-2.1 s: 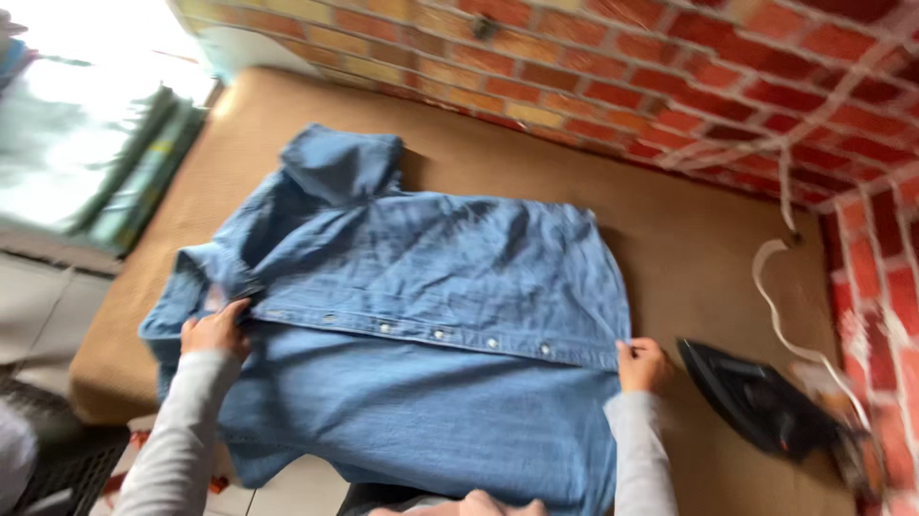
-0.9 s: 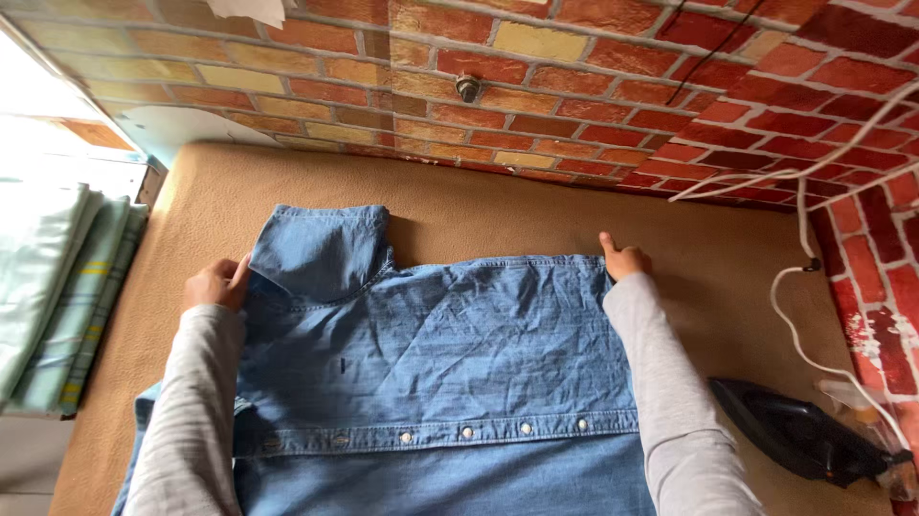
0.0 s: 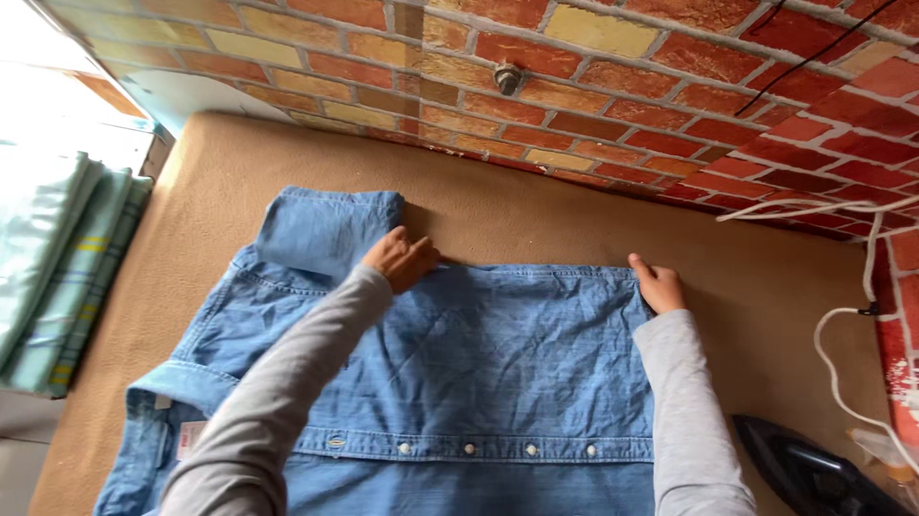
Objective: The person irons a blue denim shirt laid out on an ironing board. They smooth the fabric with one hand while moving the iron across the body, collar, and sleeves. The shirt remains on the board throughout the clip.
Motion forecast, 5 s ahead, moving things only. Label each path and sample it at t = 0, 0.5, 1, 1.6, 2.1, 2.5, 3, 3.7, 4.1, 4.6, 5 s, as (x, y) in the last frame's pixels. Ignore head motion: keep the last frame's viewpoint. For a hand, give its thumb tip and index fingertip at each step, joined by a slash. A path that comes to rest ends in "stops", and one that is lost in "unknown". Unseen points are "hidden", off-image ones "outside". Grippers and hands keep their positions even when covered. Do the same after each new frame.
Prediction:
blue denim shirt: (424, 413) (423, 414) (431, 422) (431, 422) (431, 422) (431, 422) (431, 422) (431, 422) (435, 407) (438, 406) (446, 413)
black corded iron: (807, 470) (807, 470) (807, 470) (807, 470) (807, 470) (807, 470) (792, 433) (500, 321) (479, 309) (464, 283) (539, 379)
left hand: (431, 265)/(437, 260) (421, 249)/(405, 251) (449, 299)/(457, 264) (504, 338)/(502, 295) (527, 348)/(520, 305) (622, 455)/(616, 394) (704, 491)/(709, 448) (323, 328)/(304, 307) (246, 284)/(227, 292) (239, 284)/(229, 291) (237, 284)/(230, 292)
right hand: (630, 255)/(635, 272) (626, 284)/(624, 273) (585, 275)/(592, 262) (543, 332)/(560, 294) (599, 355)/(615, 328) (827, 472)/(831, 445) (849, 448)/(865, 429) (474, 308)/(506, 286) (447, 299)/(481, 281) (428, 262)/(466, 253) (495, 379)/(525, 357)

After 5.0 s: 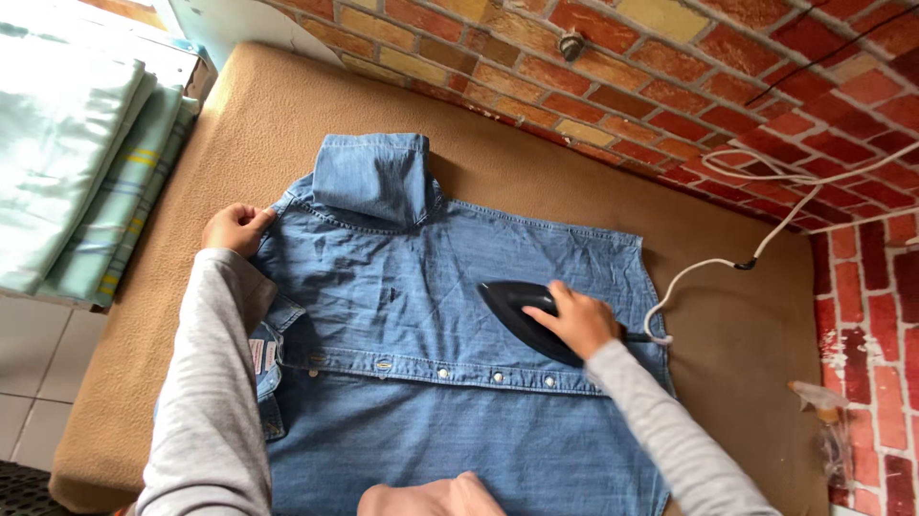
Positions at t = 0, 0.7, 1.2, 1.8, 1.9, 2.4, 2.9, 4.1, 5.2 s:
blue denim shirt: (452, 355) (457, 355) (448, 356) (447, 363) (446, 360) (450, 358) (444, 355) (438, 351) (480, 353)
black corded iron: (549, 321) (481, 269) (627, 322) (496, 248) (516, 252) (530, 264) (579, 298) (635, 335) (617, 314)
left hand: (273, 214)/(262, 222) (271, 222)/(259, 225) (263, 219)/(253, 225) (262, 221)/(252, 227) (261, 220)/(251, 226) (266, 219)/(258, 226) (265, 216)/(255, 220) (265, 214)/(244, 215) (564, 373)/(551, 325)
right hand: (526, 308)/(551, 292) (459, 257)/(486, 236) (608, 300)/(637, 296) (483, 229)/(513, 216) (501, 234)/(529, 221) (517, 245)/(542, 230) (571, 285)/(591, 271) (646, 338)/(667, 326) (651, 303)/(675, 293)

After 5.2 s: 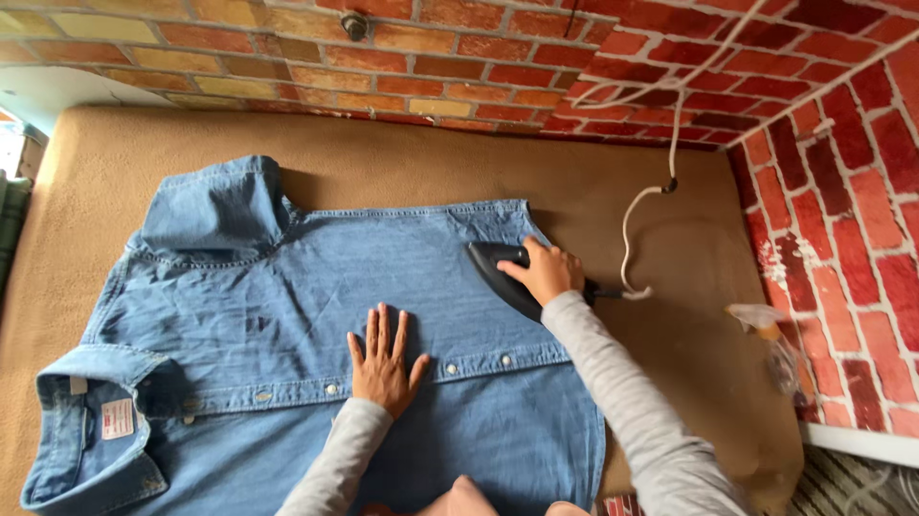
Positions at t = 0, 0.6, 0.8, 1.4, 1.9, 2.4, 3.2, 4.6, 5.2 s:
black corded iron: (523, 281) (532, 271) (525, 262) (527, 232) (478, 239) (485, 247) (525, 270) (496, 229) (535, 283)
left hand: (428, 356)/(402, 312) (444, 325)/(422, 286) (471, 270)/(461, 227) (402, 240)/(381, 201) (395, 242)/(365, 200) (396, 239)/(365, 199) (360, 241)/(324, 205) (133, 248)/(122, 260) (137, 249)/(127, 259)
right hand: (501, 265)/(528, 248) (512, 252)/(540, 234) (509, 242)/(538, 231) (506, 208)/(536, 198) (455, 220)/(481, 201) (469, 227)/(500, 210) (510, 245)/(548, 228) (491, 191)/(512, 190) (517, 270)/(539, 261)

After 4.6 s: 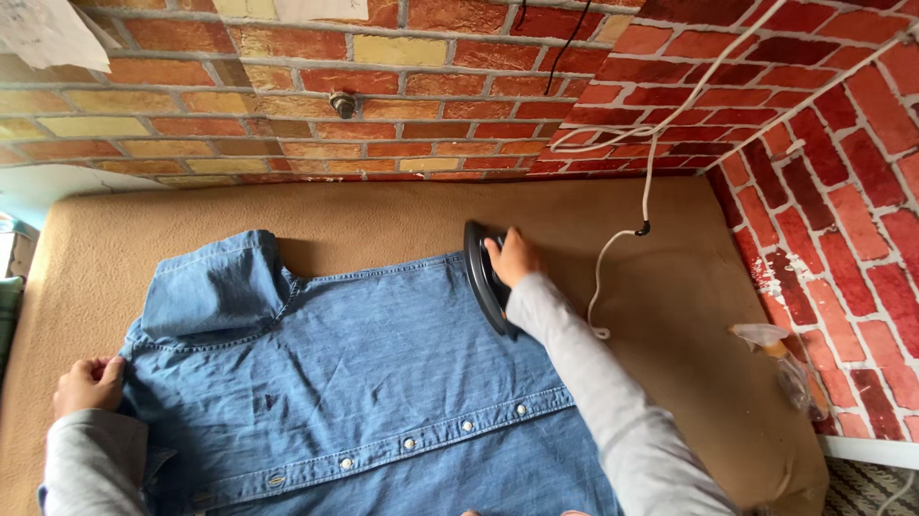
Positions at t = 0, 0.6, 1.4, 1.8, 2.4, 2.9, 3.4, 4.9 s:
blue denim shirt: (349, 427) (355, 424) (346, 418) (350, 418) (347, 424) (346, 435) (361, 443) (361, 443)
black corded iron: (497, 277) (544, 331) (538, 295) (549, 301) (563, 317) (523, 300) (576, 346) (520, 386)
left hand: (128, 345)/(117, 358) (132, 345)/(122, 356) (126, 343)/(116, 356) (130, 347)/(120, 356) (125, 345)/(114, 355) (114, 359)/(105, 369) (221, 408)/(197, 386) (646, 462)/(629, 418)
right hand: (487, 240)/(507, 235) (525, 320)/(545, 307) (527, 267)/(552, 263) (537, 274)/(564, 270) (550, 292)/(578, 284) (507, 278)/(530, 267) (555, 349)/(571, 339) (498, 373)/(514, 373)

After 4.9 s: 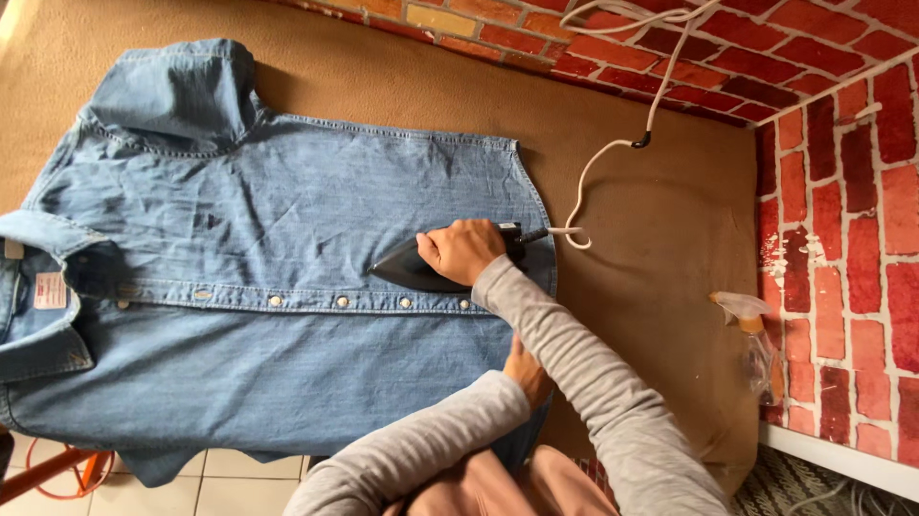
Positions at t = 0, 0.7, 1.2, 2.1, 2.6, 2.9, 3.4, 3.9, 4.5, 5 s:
blue denim shirt: (287, 287) (287, 287) (287, 287) (287, 278) (279, 281) (282, 277) (283, 275) (277, 273) (280, 274) (273, 269)
black corded iron: (441, 261) (462, 265) (528, 251) (494, 289) (486, 315) (477, 281) (511, 297) (381, 242) (501, 265) (431, 258)
left hand: (555, 383)/(554, 340) (565, 391)/(566, 365) (485, 359)/(466, 309) (76, 238)/(21, 239) (66, 244)/(50, 266) (70, 235)/(45, 246) (80, 229)/(50, 241) (81, 226)/(44, 217) (84, 232)/(53, 226) (84, 223)/(58, 227)
right hand: (420, 240)/(441, 250) (447, 243)/(464, 253) (522, 214)/(532, 231) (501, 248)/(507, 273) (502, 283)/(503, 308) (492, 242)/(493, 270) (519, 267)/(519, 286) (351, 214)/(380, 225) (486, 243)/(506, 250) (407, 229)/(430, 240)

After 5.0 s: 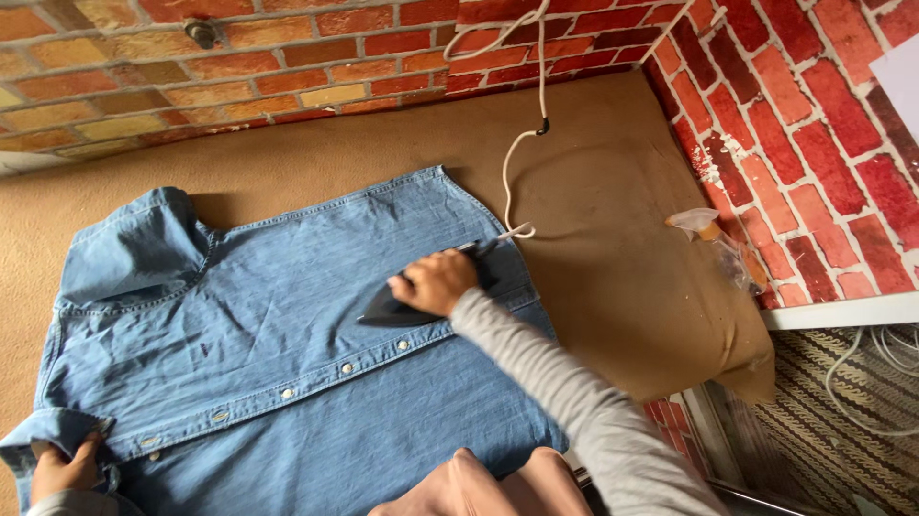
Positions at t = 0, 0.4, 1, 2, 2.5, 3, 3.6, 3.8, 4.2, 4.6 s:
blue denim shirt: (292, 370) (291, 371) (294, 372) (292, 375) (285, 378) (266, 372) (287, 367) (278, 368) (279, 366) (293, 367)
black corded iron: (424, 295) (531, 245) (446, 216) (438, 228) (436, 261) (252, 262) (239, 271) (253, 292) (152, 312) (168, 318)
left hand: (110, 408)/(87, 423) (107, 410)/(76, 418) (107, 428)/(88, 441) (103, 433)/(81, 445) (91, 443)/(45, 454) (62, 434)/(33, 465) (58, 317)/(49, 334) (52, 322)/(31, 336) (34, 325)/(35, 322) (40, 329)/(36, 328)
right hand: (393, 281)/(415, 281) (519, 213)/(540, 224) (431, 191)/(450, 174) (420, 210)/(441, 190) (420, 254)/(437, 239) (213, 231)/(248, 227) (202, 244)/(239, 236) (221, 275)/(251, 260) (112, 309)/(147, 289) (122, 315)/(169, 295)

